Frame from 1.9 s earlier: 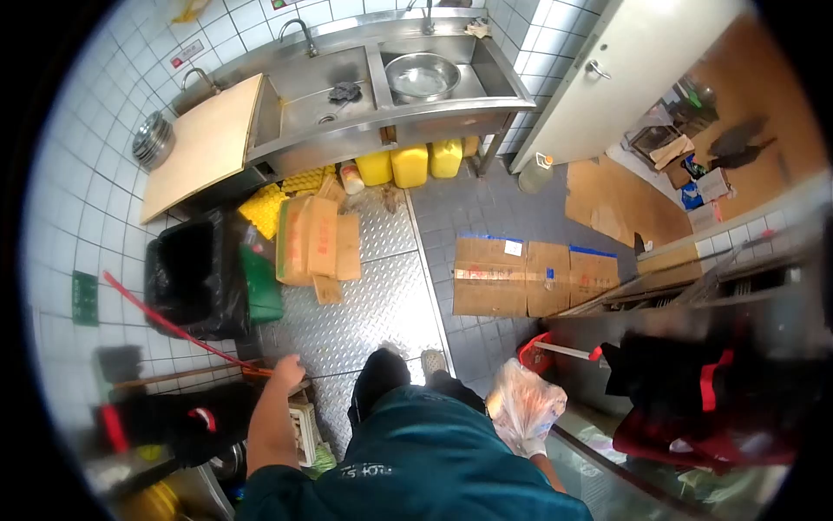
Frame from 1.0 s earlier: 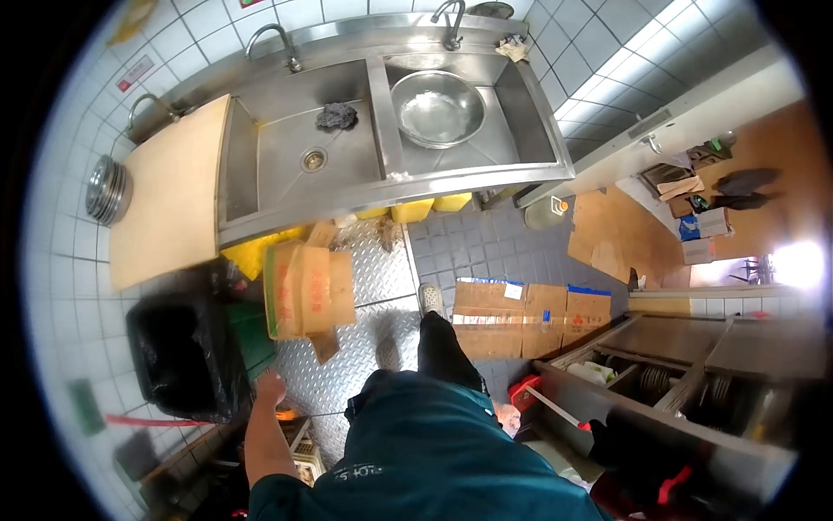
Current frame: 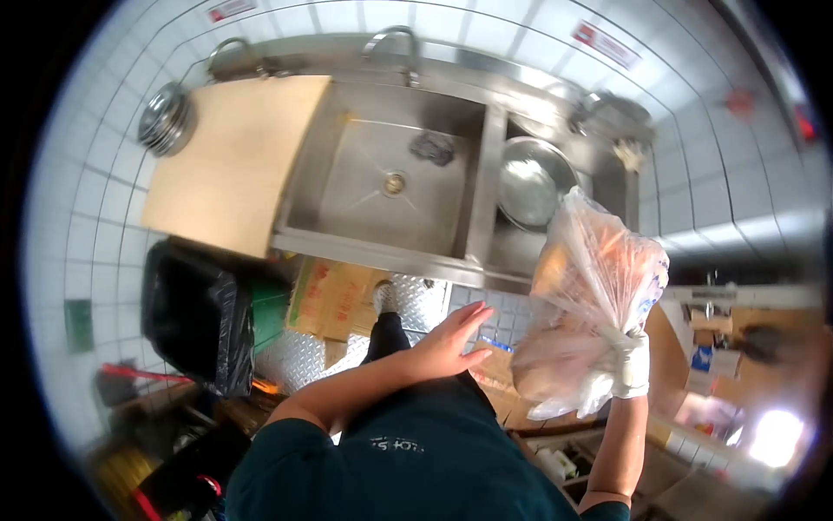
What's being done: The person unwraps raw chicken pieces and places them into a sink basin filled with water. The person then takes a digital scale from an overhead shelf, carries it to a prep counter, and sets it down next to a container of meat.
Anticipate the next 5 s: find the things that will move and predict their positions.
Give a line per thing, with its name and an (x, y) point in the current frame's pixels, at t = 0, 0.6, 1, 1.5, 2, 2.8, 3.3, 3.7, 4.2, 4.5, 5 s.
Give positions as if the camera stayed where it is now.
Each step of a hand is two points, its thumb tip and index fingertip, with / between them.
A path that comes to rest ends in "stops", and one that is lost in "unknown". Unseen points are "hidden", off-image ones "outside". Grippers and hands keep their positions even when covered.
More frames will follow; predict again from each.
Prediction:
clear plastic bag with blue print: (588, 302) (266, 171) (264, 157) stops
large stainless steel bowl: (535, 184) (535, 184) (535, 184) (535, 184) (535, 189) (555, 179) (532, 190) (544, 188) (542, 193) (544, 194) (544, 206)
clump of raw chicken legs: (588, 287) (277, 163) (282, 148) (266, 159) stops
left hand: (486, 354)/(489, 310) (265, 316)/(231, 290) (285, 299)/(266, 276) (419, 223)/(416, 196) (509, 209)/(498, 215) (573, 195)/(572, 186) (506, 205)/(500, 206) (520, 205)/(516, 205) (520, 210)/(517, 211) (521, 213)/(518, 213) (521, 220)/(520, 219)
right hand: (606, 328)/(605, 312) (243, 132)/(240, 139) (221, 136)/(225, 144) (580, 220)/(568, 217) (625, 270)/(621, 268) (624, 288)/(622, 285) (614, 250)/(617, 245) (615, 242)/(616, 240) (604, 179)/(596, 188) (577, 167)/(570, 174) (591, 186)/(577, 192)

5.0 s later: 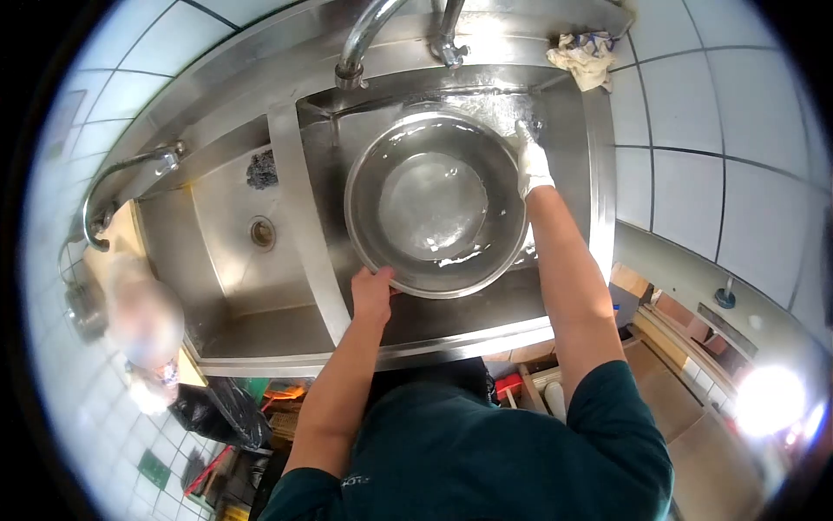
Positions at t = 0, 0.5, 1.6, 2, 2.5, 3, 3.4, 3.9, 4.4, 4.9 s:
clear plastic bag with blue print: (147, 332) (147, 332) (147, 332) (147, 332) (147, 332) (142, 342) (148, 345) (140, 363) (151, 345) (142, 350)
large stainless steel bowl: (436, 204) (450, 244) (202, 297) (223, 272) (233, 253) (196, 292) stops
left hand: (390, 269)/(392, 261) (382, 308)/(386, 299) (204, 346)/(207, 337) (217, 318)/(221, 310) (228, 286)/(224, 280) (144, 402)/(123, 407) (162, 410)/(146, 403) (155, 435)/(151, 433) (152, 444)/(142, 447) (131, 402)/(132, 388)
right hand: (522, 128)/(502, 139) (602, 163)/(550, 176) (200, 199)/(221, 216) (224, 184)/(243, 201) (234, 187)/(242, 203) (127, 375)/(120, 356) (135, 395)/(134, 367) (123, 413)/(121, 410) (112, 388)/(119, 372) (92, 385)/(99, 375)

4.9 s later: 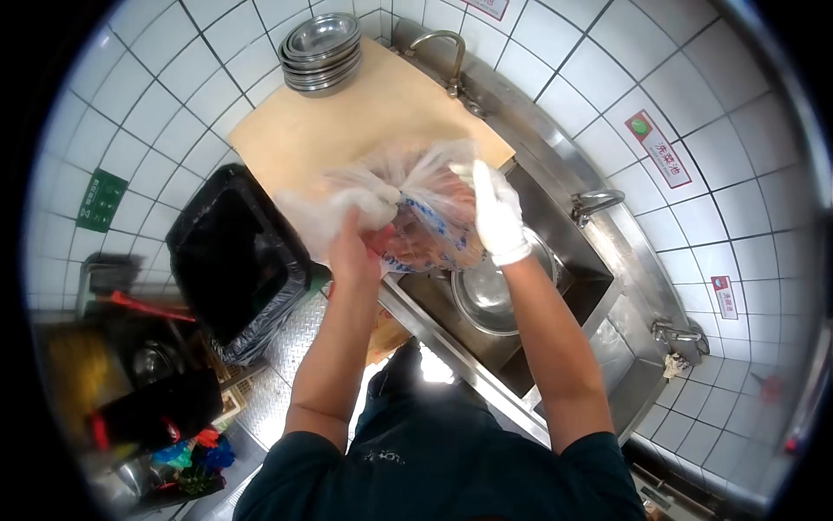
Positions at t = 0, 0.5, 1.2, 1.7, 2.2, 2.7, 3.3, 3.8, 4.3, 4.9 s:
clear plastic bag with blue print: (397, 206) (405, 214) (401, 216) (402, 216) (408, 219) (416, 197) (386, 183) (404, 195) (401, 199) (542, 325)
clump of raw chicken legs: (414, 211) (414, 211) (414, 211) (414, 211) (414, 211) (414, 211) (414, 211) (395, 240) (395, 235) (516, 357)
left hand: (350, 206)/(362, 202) (455, 256)/(464, 247) (390, 280)/(378, 264) (458, 305)/(460, 297) (390, 303)/(365, 261) (428, 198)/(417, 159) (336, 172)/(335, 175) (316, 246)/(308, 212) (308, 201)/(316, 211) (492, 265)/(495, 261)
right hand: (479, 169)/(460, 172) (521, 215)/(516, 178) (431, 242)/(411, 250) (469, 230)/(443, 236) (452, 233)/(413, 229) (480, 224)/(473, 207) (440, 201)/(441, 189) (503, 254)/(521, 225) (525, 231)/(517, 225) (650, 397)/(651, 382)

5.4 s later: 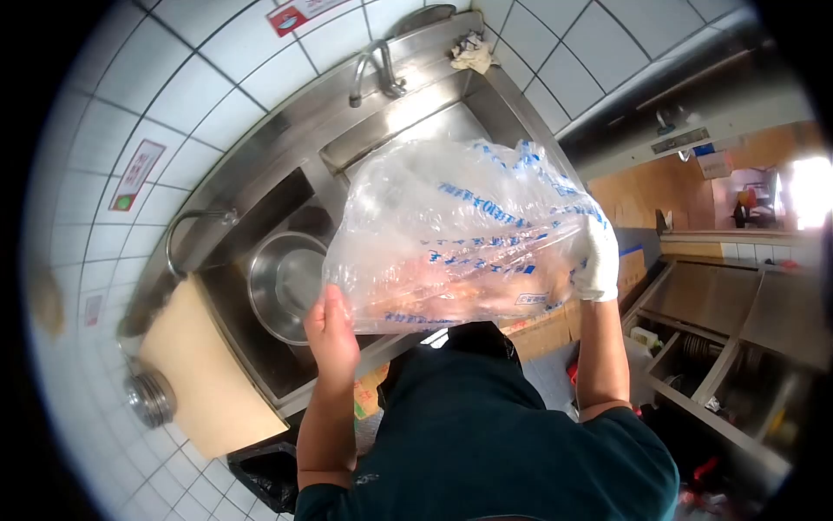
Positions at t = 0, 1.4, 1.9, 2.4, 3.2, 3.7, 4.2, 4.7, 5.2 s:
clear plastic bag with blue print: (458, 238) (442, 196) (448, 161) (467, 187) (479, 183) (466, 179) (467, 179) (468, 169) (457, 131)
clump of raw chicken legs: (462, 280) (455, 200) (465, 185) (456, 181) (460, 169) (460, 169) (445, 168) (442, 173) (451, 185)
left hand: (330, 288)/(342, 314) (320, 204)/(328, 216) (352, 196)/(329, 186) (445, 244)/(442, 238) (421, 237)/(398, 210) (433, 220)/(433, 218) (425, 211)/(423, 207) (433, 214)/(432, 213) (439, 196)/(440, 198)
right hand: (591, 219)/(582, 201) (550, 156)/(543, 161) (548, 107)/(538, 108) (557, 192)/(561, 195) (500, 240)/(495, 237) (513, 185)/(506, 178) (530, 190)/(525, 182) (549, 159)/(549, 152) (529, 128)/(553, 92)

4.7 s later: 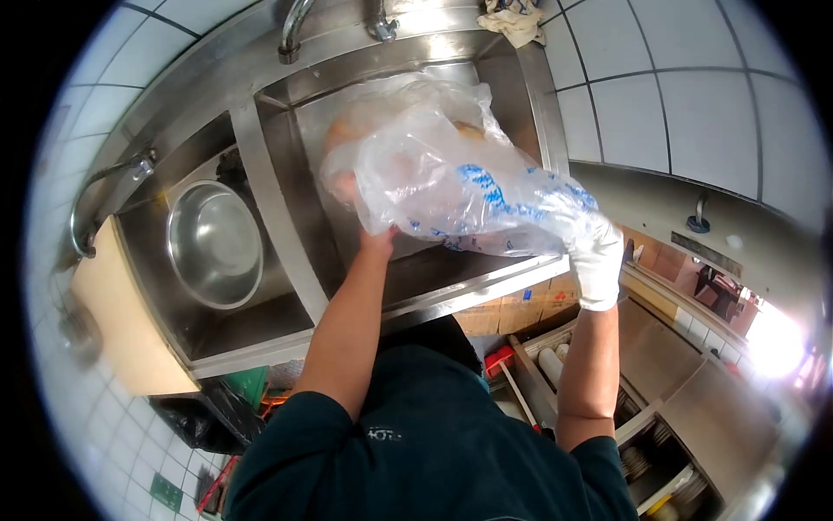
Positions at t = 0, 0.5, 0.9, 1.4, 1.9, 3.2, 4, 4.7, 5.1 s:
clear plastic bag with blue print: (442, 172) (450, 121) (454, 107) (459, 121) (510, 149) (119, 410) (98, 355) (101, 347) (101, 347)
clump of raw chicken legs: (410, 156) (415, 176) (421, 158) (413, 180) (418, 171) (399, 159) stops
left hand: (383, 200)/(384, 194) (388, 208)/(389, 213) (412, 152)/(414, 156) (375, 136)/(372, 142) (329, 102)/(337, 106) unknown
right hand: (557, 228)/(562, 219) (554, 182)/(618, 152) (465, 209)/(519, 159) (507, 150)/(503, 157) (604, 161)/(599, 159) unknown

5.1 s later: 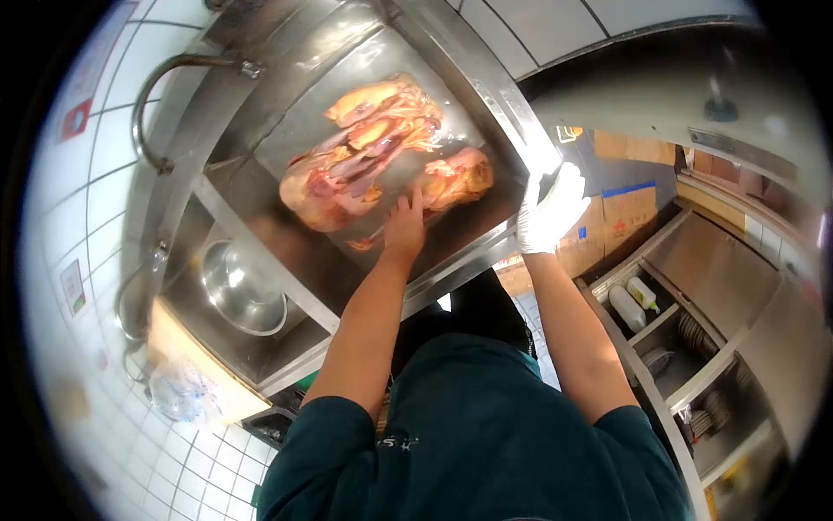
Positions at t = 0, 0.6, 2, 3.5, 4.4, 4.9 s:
single raw chicken leg: (440, 189) (423, 191) (149, 355) (158, 353) stops
left hand: (419, 224)/(415, 187) (403, 217)/(411, 187) (158, 337)/(157, 343) (379, 160)/(365, 137) (309, 163)/(327, 167) (337, 138)/(335, 135)
right hand: (536, 174)/(567, 165) (532, 178)/(567, 167) (506, 208)/(532, 184) (515, 201)/(552, 189) (509, 197)/(547, 183) (510, 197)/(548, 182)

